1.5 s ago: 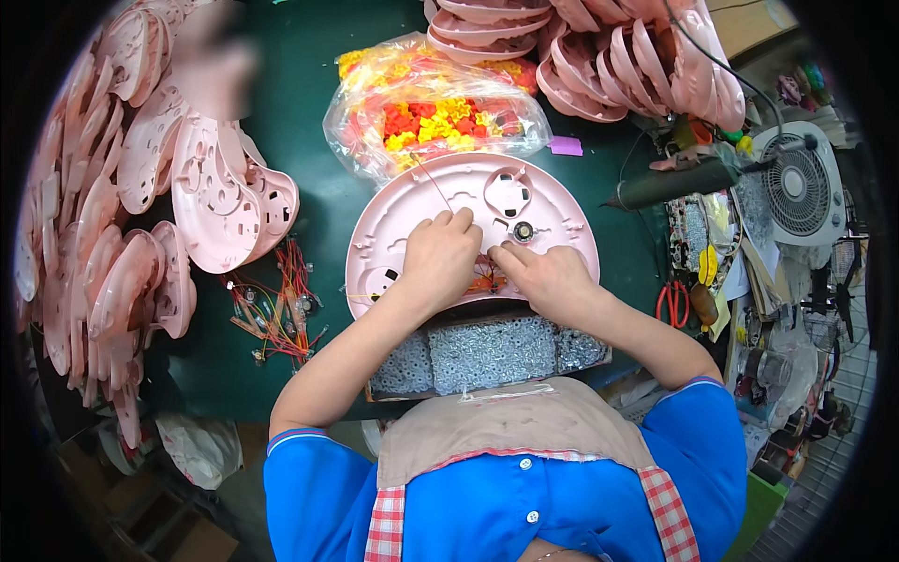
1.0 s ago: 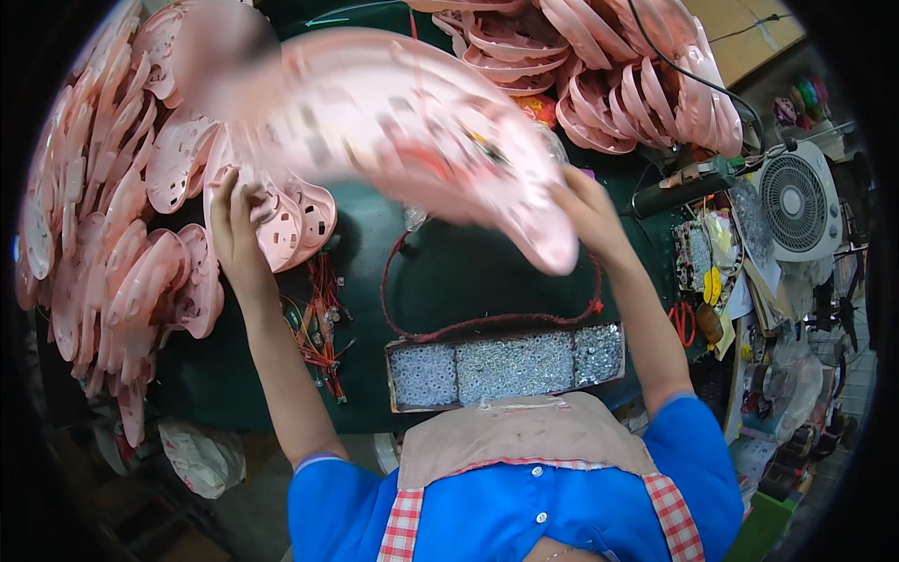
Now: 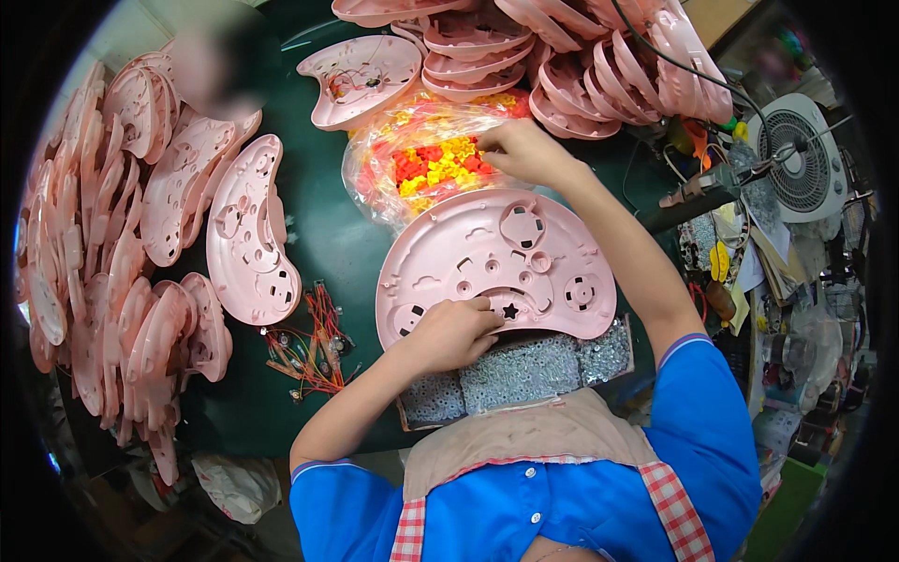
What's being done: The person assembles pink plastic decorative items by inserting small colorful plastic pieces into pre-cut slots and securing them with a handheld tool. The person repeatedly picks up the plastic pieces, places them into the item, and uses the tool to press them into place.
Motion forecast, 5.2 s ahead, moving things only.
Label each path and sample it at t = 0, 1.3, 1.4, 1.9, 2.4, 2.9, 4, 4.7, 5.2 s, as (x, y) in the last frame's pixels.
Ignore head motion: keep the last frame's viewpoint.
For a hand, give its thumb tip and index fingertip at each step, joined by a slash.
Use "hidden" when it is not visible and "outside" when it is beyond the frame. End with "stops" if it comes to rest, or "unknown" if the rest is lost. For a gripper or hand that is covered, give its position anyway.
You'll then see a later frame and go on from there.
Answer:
dark green electric screwdriver: (691, 204) (691, 204) (691, 204) (691, 204) (691, 204) (691, 204) (691, 204) (691, 204) (699, 256)
left hand: (491, 340)/(501, 322) (476, 319)/(467, 297) (475, 320)/(461, 293) (482, 371)/(482, 363) (481, 376)/(483, 368) (479, 322)/(481, 313) (476, 320)/(478, 311) (476, 310)/(478, 304) (471, 316)/(474, 309)
right hand: (487, 159)/(485, 146) (514, 313)/(516, 308) (518, 315)/(516, 309) (515, 309)/(513, 299) (535, 375)/(532, 371) (537, 363)/(534, 355) (509, 306)/(511, 296) (710, 251)/(728, 247) (656, 251)/(668, 198)

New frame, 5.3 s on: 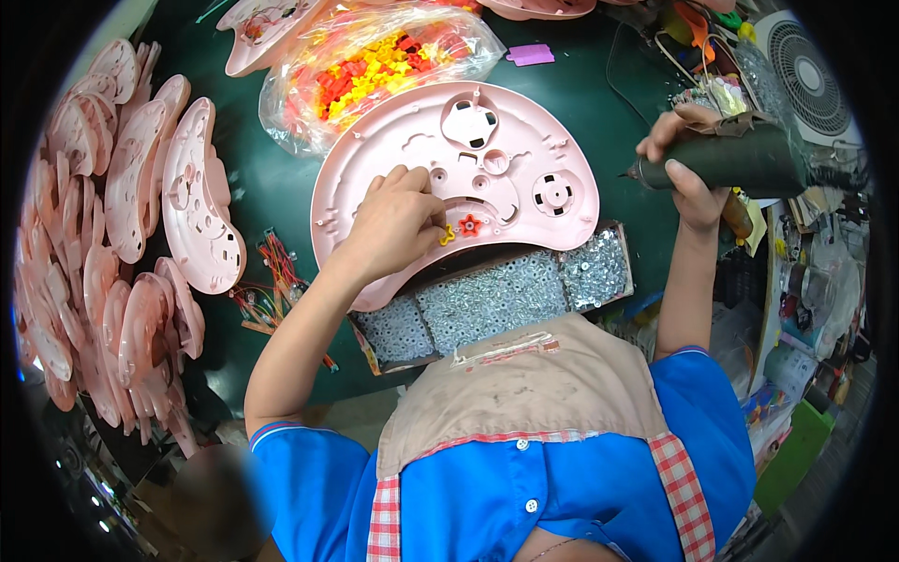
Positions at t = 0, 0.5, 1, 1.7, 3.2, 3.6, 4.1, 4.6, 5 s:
dark green electric screwdriver: (723, 160) (726, 263) (625, 332) (573, 329) (652, 270) (606, 249) (601, 221) (605, 322) (638, 323)
left hand: (432, 236)/(434, 228) (437, 239)/(432, 225) (473, 308)/(460, 303) (452, 298)/(437, 298) (442, 229)/(441, 210) (462, 238)/(461, 219) (459, 234)/(461, 215) (487, 292)/(485, 279) (487, 300)/(480, 288)
right hand: (667, 163)/(672, 91) (658, 291)/(684, 215) (559, 356)/(584, 305) (525, 337)/(548, 271) (563, 258)/(611, 208) (525, 238)/(549, 187) (523, 229)/(537, 178) (536, 337)/(540, 309) (574, 350)/(617, 290)

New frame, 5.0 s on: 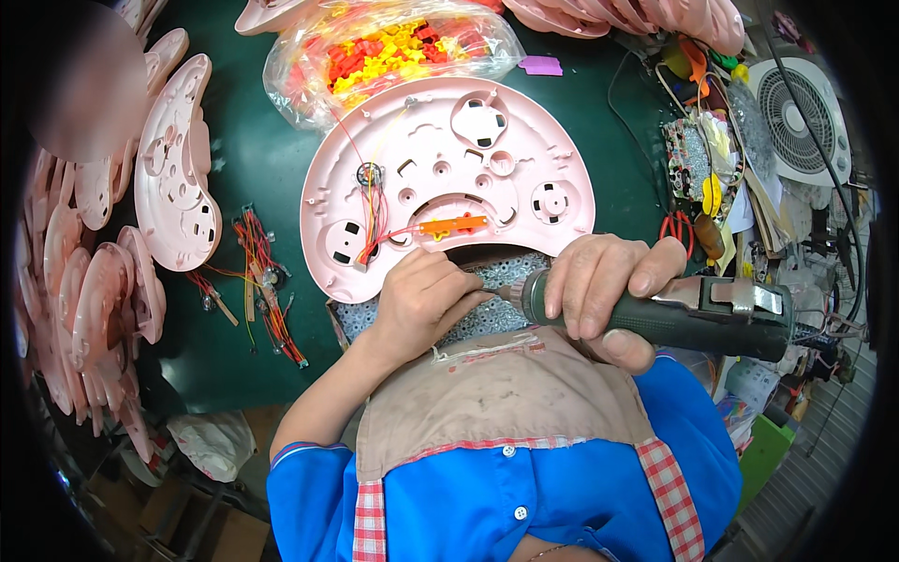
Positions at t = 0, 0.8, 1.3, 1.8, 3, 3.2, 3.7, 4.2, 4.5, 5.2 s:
dark green electric screwdriver: (667, 313) (645, 305) (576, 243) (594, 299) (582, 261) (547, 219) (645, 268) (696, 304) (719, 304) (719, 272)
left hand: (478, 299)/(473, 286) (464, 275)/(468, 230) (424, 236)/(421, 226) (471, 302)/(473, 287) (397, 239)/(393, 218) (367, 199)/(385, 178) (326, 222)/(325, 207) (468, 199)/(471, 176) (490, 173)/(499, 154) (526, 245)/(520, 232)
right hand: (591, 344)/(647, 284) (556, 311)/(581, 263) (490, 239)/(504, 200) (519, 319)/(522, 317) (472, 273)/(490, 203) (442, 235)/(455, 184) (553, 264)/(563, 221) (621, 285)/(662, 253) (661, 293)/(702, 256) (666, 294)/(724, 235)

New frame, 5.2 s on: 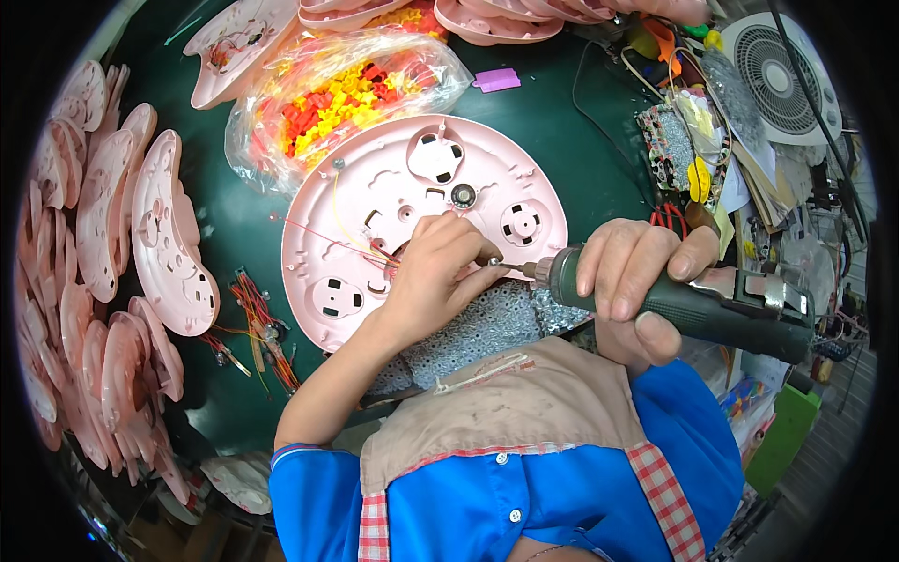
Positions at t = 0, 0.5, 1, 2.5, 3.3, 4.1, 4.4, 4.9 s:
dark green electric screwdriver: (685, 302) (667, 277) (592, 183) (728, 327) (628, 247) (546, 197) (569, 216) (541, 185)
left hand: (500, 276)/(491, 264) (479, 247)/(467, 214) (471, 237)/(463, 210) (547, 301)/(546, 284) (473, 245)/(444, 205) (474, 241)/(444, 202) (474, 239)/(442, 203) (469, 236)/(444, 200)
right hand: (629, 327)/(688, 263) (565, 250)/(595, 201) (499, 177)/(521, 143) (664, 348)/(699, 290) (528, 219)/(569, 155) (483, 189)/(508, 135) (504, 189)/(534, 133) (479, 178)/(499, 123)

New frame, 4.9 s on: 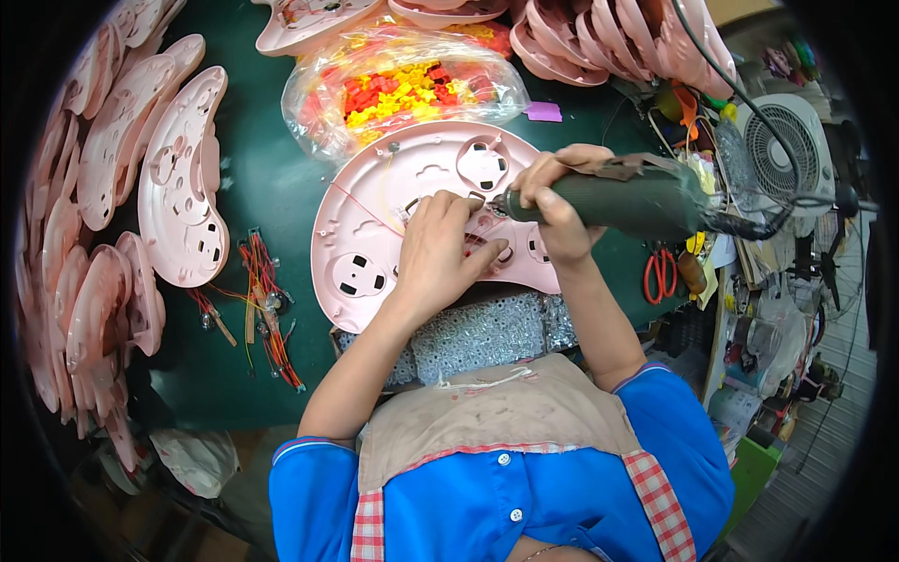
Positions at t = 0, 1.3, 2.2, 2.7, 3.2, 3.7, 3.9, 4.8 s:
dark green electric screwdriver: (611, 200) (684, 245) (643, 190) (667, 148) stops
left hand: (496, 245)/(478, 207) (496, 241)/(491, 219) (424, 216)/(426, 196) (440, 242)/(439, 216) (394, 304)/(403, 271) (414, 288)/(405, 279) (415, 252)/(409, 243) (409, 245)/(409, 237)
right hand: (534, 190)/(562, 148) (606, 245)/(650, 190) (576, 184)/(604, 143) (510, 240)/(506, 206) (454, 211)/(448, 205) (457, 210)/(455, 204) (450, 218)/(445, 201) (517, 217)/(512, 213)

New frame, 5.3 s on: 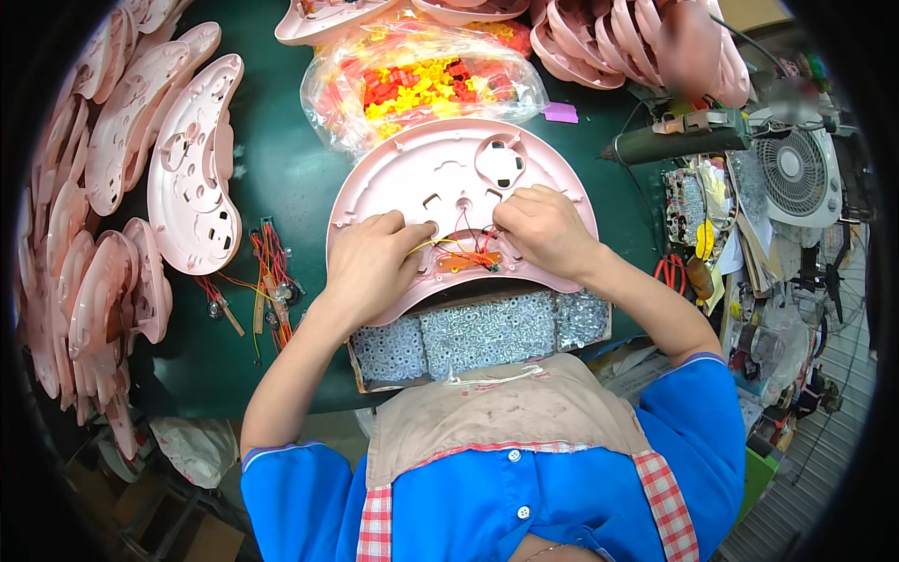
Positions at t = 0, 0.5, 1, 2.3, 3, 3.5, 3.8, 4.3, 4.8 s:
pink crescent plastic shell: (462, 207) (460, 209) outside (297, 20) (297, 20) (297, 20) (297, 20) (297, 20) hidden
pink crescent plastic shell: (191, 169) (191, 169) (195, 157) (464, 222) (468, 203) stops
orange circuit board with wires and small speaker: (468, 261) (466, 263) outside outside hidden hidden hidden hidden hidden
red plastic star: hidden hidden hidden (436, 127) (461, 255) stops
yellow plastic star: hidden hidden hidden (461, 126) (481, 257) (489, 255) stops
left hand: (413, 254)/(425, 230) (311, 254)/(278, 218) (241, 172)/(215, 160) (440, 229)/(427, 191) (455, 271)/(450, 253) (456, 266)/(447, 249) (463, 264)/(457, 253) (459, 298)/(449, 282) (452, 348)/(451, 340)
right hand: (503, 226)/(505, 223) (575, 193)/(580, 178) (365, 2)/outside (446, 143)/(427, 116) (494, 255)/(489, 241) (512, 314)/(508, 307) (517, 323)/(516, 317) (504, 258)/(506, 248) (500, 250)/(501, 246)

